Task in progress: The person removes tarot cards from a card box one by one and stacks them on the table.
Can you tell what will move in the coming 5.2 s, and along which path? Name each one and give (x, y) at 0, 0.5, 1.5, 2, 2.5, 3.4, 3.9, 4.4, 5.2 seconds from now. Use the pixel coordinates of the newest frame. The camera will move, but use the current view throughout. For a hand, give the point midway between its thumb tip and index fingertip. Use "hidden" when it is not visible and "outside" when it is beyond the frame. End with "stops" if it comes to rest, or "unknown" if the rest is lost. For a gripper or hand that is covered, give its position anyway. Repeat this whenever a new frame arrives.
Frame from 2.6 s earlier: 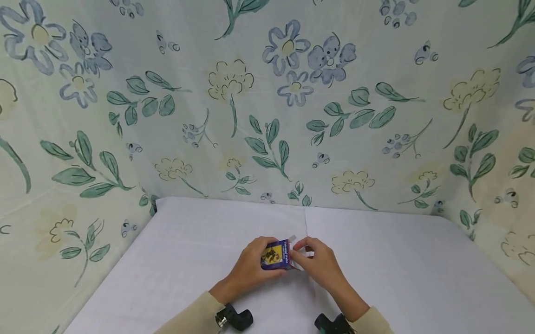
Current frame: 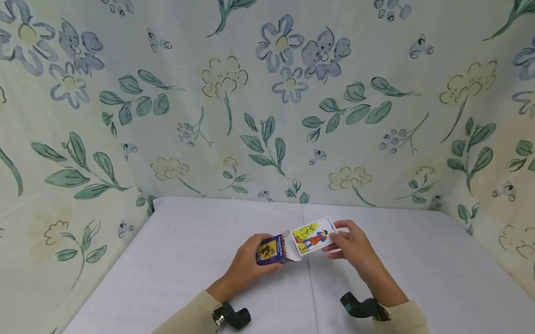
tarot card with a figure and yellow-green bush: (314, 237) (327, 231) (333, 249) (337, 255) (339, 257) (339, 257) (338, 257) (338, 257) (340, 261)
right hand: (337, 229) (347, 225) (347, 240) (351, 247) (353, 250) (352, 252) (352, 254) (351, 253) (339, 241)

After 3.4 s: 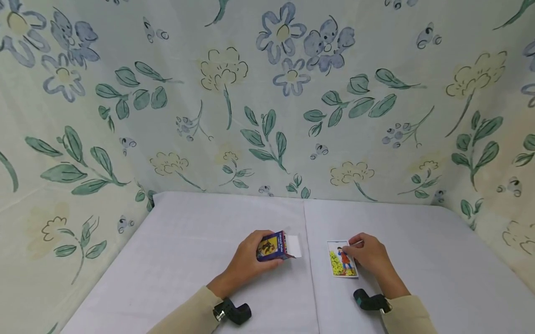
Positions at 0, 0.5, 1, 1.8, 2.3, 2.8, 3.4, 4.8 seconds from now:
right hand: (354, 248) (354, 250) (352, 249) (340, 237) (323, 237) (313, 241) (305, 247) (299, 255)

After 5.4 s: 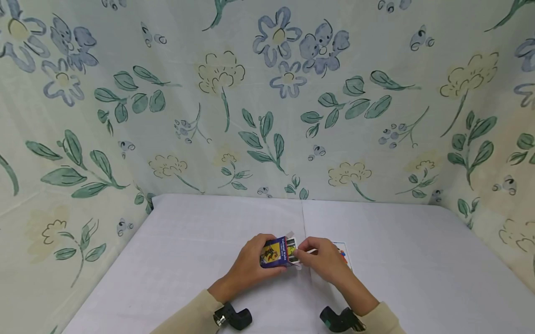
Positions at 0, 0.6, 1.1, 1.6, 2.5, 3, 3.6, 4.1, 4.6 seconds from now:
dark tarot card with yellow pentacles: (292, 250) (295, 245) (298, 242) (302, 240) (311, 234) (318, 233) (328, 235) (336, 238) (341, 242)
right hand: (300, 254) (307, 245) (315, 239) (320, 237) (335, 227) (341, 224) (349, 223) (352, 224) (356, 229)

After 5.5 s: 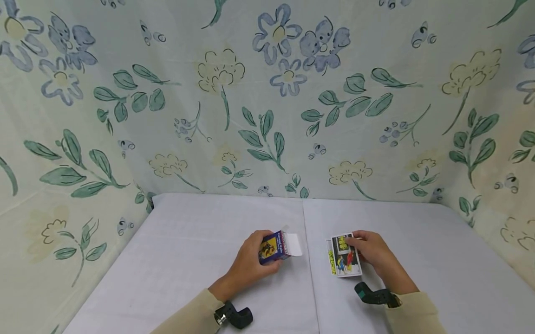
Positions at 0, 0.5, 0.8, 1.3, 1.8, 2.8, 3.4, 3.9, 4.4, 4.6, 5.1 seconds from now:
right hand: (354, 239) (354, 245) (354, 246) (352, 246) (350, 247) (349, 246) (349, 247) (349, 245) (346, 240) (343, 238) (332, 232)

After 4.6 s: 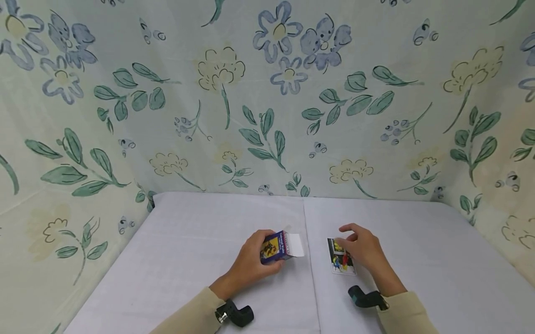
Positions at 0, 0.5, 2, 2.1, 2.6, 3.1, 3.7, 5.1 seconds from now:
white tarot card with a wand: hidden hidden hidden hidden hidden (294, 246) (298, 245) (306, 239)
right hand: (344, 237) (333, 231) (300, 245) (298, 247) (297, 249) (301, 251) (307, 249) (326, 237)

